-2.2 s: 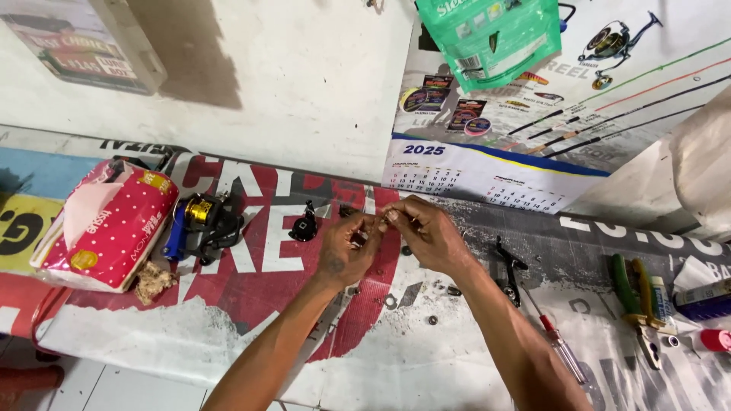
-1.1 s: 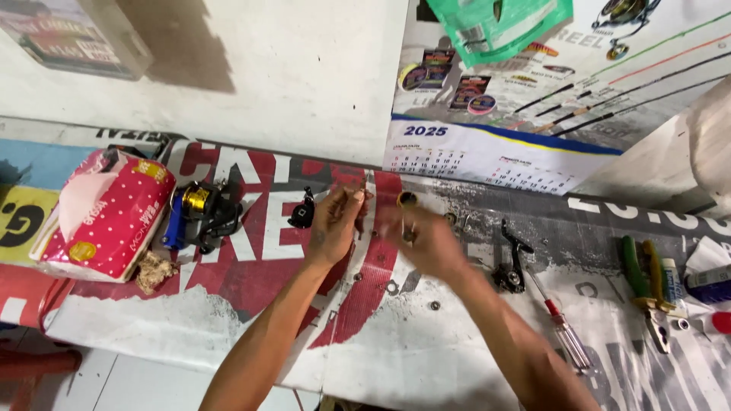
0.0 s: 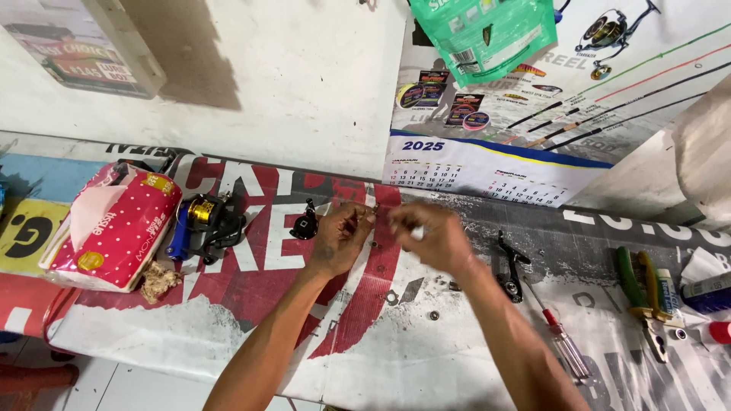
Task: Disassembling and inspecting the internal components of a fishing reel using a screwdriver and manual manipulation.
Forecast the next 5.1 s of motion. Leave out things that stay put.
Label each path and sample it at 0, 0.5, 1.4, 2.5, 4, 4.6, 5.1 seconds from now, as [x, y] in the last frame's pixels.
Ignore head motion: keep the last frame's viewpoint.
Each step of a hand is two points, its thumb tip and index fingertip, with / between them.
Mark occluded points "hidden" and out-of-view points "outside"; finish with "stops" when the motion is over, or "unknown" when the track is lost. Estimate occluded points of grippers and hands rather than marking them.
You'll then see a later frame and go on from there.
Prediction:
small metal pinion gear shaft: [370, 213] [381, 220] [379, 228] [383, 236] [383, 237] [387, 233] [391, 230]
small silver ball bearing: [371, 258] [387, 216] [383, 227] [388, 236] [388, 237] [393, 230] [396, 228]
left hand: [376, 218]/[374, 222] [380, 222]/[380, 226] [381, 229]/[382, 224] [384, 238]/[389, 231] stops
right hand: [394, 230]/[390, 219] [395, 216]/[383, 206] [385, 234]/[381, 220] [382, 239]/[387, 227] [386, 240]/[387, 230] [394, 235]/[392, 221] [399, 232]/[395, 223]

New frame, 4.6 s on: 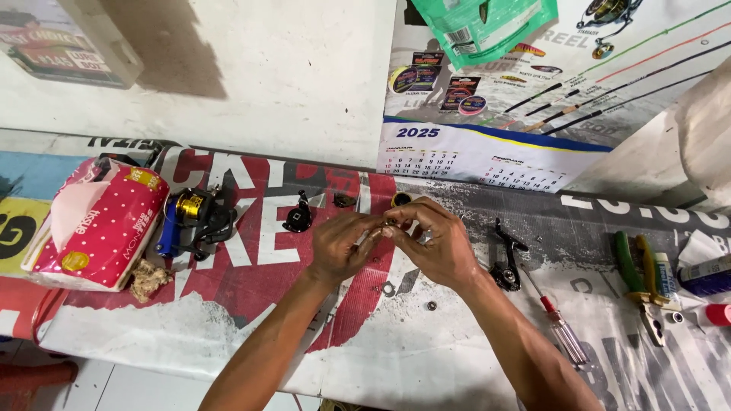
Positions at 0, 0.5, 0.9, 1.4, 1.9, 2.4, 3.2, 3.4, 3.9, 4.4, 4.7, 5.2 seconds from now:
small metal pinion gear shaft: [383, 225] [386, 222] [388, 222] [385, 221] [389, 220] [395, 223] [402, 222] [403, 220] [404, 222] [401, 223] [400, 228] [390, 227]
small silver ball bearing: [388, 223] [392, 220] [393, 219] [390, 220] [396, 219] [400, 220] [407, 220] [409, 218] [408, 220] [406, 221] [401, 223] [392, 226]
left hand: [378, 227]/[383, 223] [379, 228]/[381, 225] [381, 226]/[382, 223] [381, 227]/[380, 221] [384, 226]/[383, 220] [392, 229]/[390, 222] [397, 227]/[397, 220] [395, 227]/[396, 221] [398, 229]/[398, 223] [397, 227]/[398, 222] [396, 229]/[399, 221] [389, 226]/[395, 221]
right hand: [390, 227]/[388, 213] [394, 224]/[391, 215] [397, 223]/[396, 212] [397, 219]/[395, 212] [401, 218]/[397, 212] [408, 219]/[402, 213] [412, 223]/[407, 215] [421, 221]/[417, 212] [415, 225]/[409, 217] [412, 226]/[407, 218] [407, 233]/[406, 216] [449, 260]/[445, 240]

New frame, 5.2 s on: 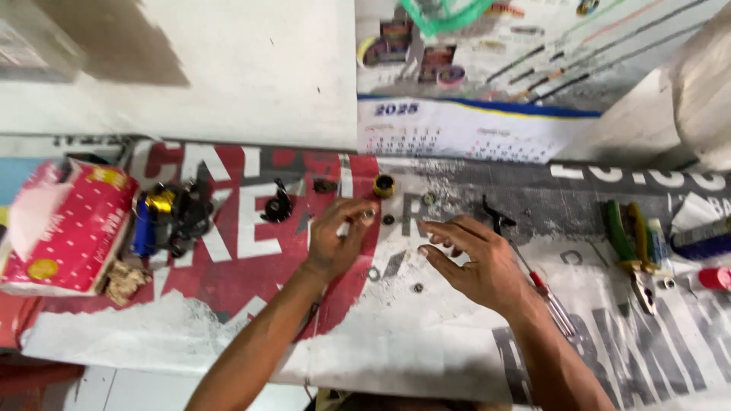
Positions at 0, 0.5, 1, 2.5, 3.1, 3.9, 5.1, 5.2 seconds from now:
small metal pinion gear shaft: [367, 215] [373, 221] [378, 224] [378, 231] [379, 229] [376, 222] stops
small silver ball bearing: [369, 213] [376, 220] [382, 223] hidden hidden hidden hidden hidden
small dark ball bearing: [418, 288] [418, 288] [420, 268] [382, 230] [386, 229] [381, 219] stops
left hand: [366, 214]/[372, 207] [374, 220]/[379, 215] [378, 227]/[382, 220] [372, 231]/[376, 227] [374, 230]/[375, 226] [372, 228]/[368, 224] stops
right hand: [427, 246]/[421, 226] [422, 294]/[416, 283] [416, 275]/[417, 263] [387, 234]/[384, 223] [390, 234]/[389, 219] [388, 226]/[380, 212] [386, 216]/[379, 207] [389, 215]/[382, 205]

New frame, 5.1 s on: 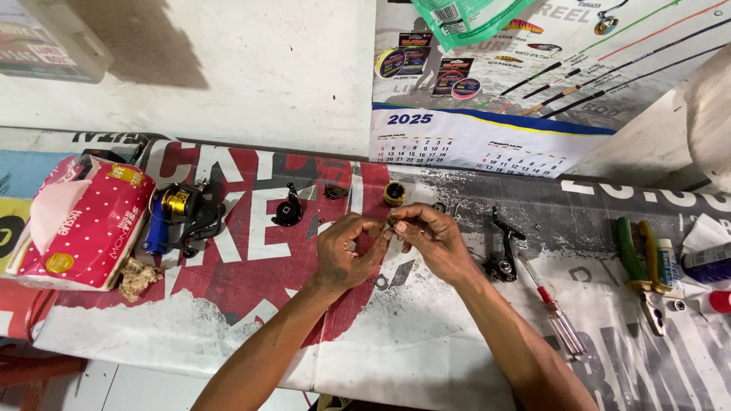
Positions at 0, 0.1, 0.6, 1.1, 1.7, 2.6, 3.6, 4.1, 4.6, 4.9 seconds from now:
small silver ball bearing: hidden hidden hidden hidden [381, 215] hidden hidden hidden [385, 229] [386, 227]
small dark ball bearing: [393, 221] [394, 223] [388, 221] [390, 221] [456, 295] [459, 302] stops
right hand: [399, 223]/[392, 214] [402, 222]/[395, 212] [399, 226]/[389, 219] [396, 222]/[389, 215] [459, 299]/[453, 291] [389, 232]/[383, 216] [393, 230]/[390, 216] [383, 229]/[380, 213] [380, 236]/[385, 219] [380, 234]/[383, 219]

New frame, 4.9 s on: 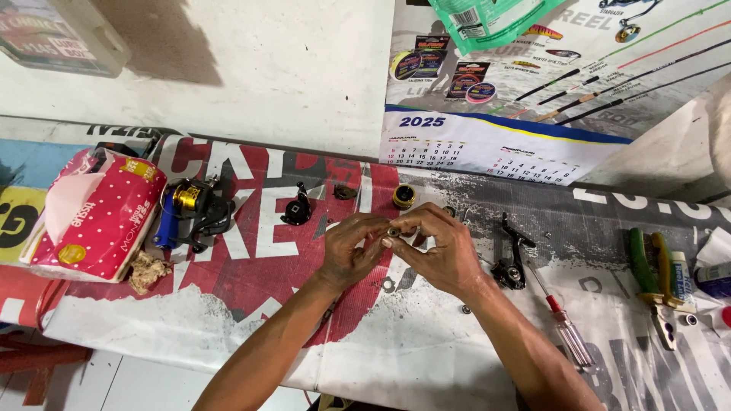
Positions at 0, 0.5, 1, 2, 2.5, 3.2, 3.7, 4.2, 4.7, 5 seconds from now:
small metal pinion gear shaft: [389, 232] [366, 222] [380, 224] [381, 226] [383, 225] [391, 226] stops
left hand: [389, 233]/[393, 227] [359, 224]/[367, 237] [390, 233]/[390, 232] [385, 232]/[390, 237] [376, 234]/[385, 236] [391, 231]/[380, 184] [398, 238]/[383, 192] [391, 239]/[388, 202] [392, 232]/[387, 236] [394, 230]/[386, 237]
right hand: [388, 238]/[392, 223] [390, 234]/[388, 222] [392, 231]/[385, 221] [390, 234]/[385, 229] [392, 230]/[385, 221] [396, 225]/[394, 206] [398, 231]/[396, 215] [394, 236]/[392, 218] [398, 223]/[391, 215] [399, 226]/[397, 219]

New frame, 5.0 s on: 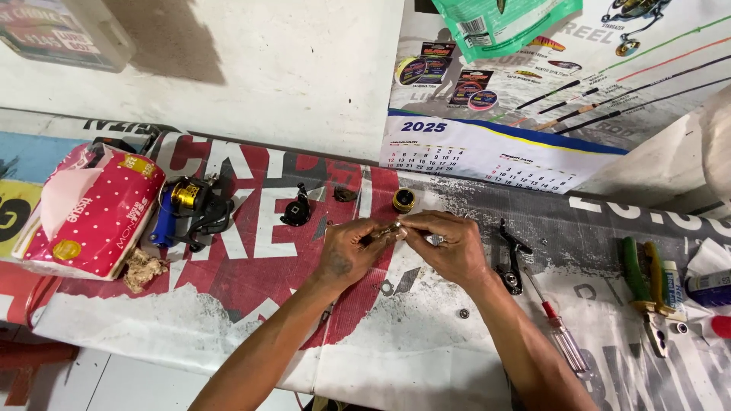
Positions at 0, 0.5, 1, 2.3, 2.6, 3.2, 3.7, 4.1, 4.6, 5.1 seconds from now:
left hand: [396, 233]/[387, 240] [395, 235]/[401, 238] [389, 227]/[395, 225] [389, 233]/[394, 229] [396, 232]/[398, 228] [387, 233]/[397, 218] [387, 234]/[392, 234] [394, 236]/[397, 231] [393, 234]/[393, 232] [390, 233]/[394, 225]
right hand: [401, 229]/[400, 222] [406, 224]/[406, 217] [409, 225]/[411, 217] [401, 230]/[399, 218] [411, 231]/[408, 227] [416, 225]/[408, 223] [414, 231]/[408, 228] [408, 227]/[405, 224] [411, 233]/[408, 230] [414, 235]/[408, 222]

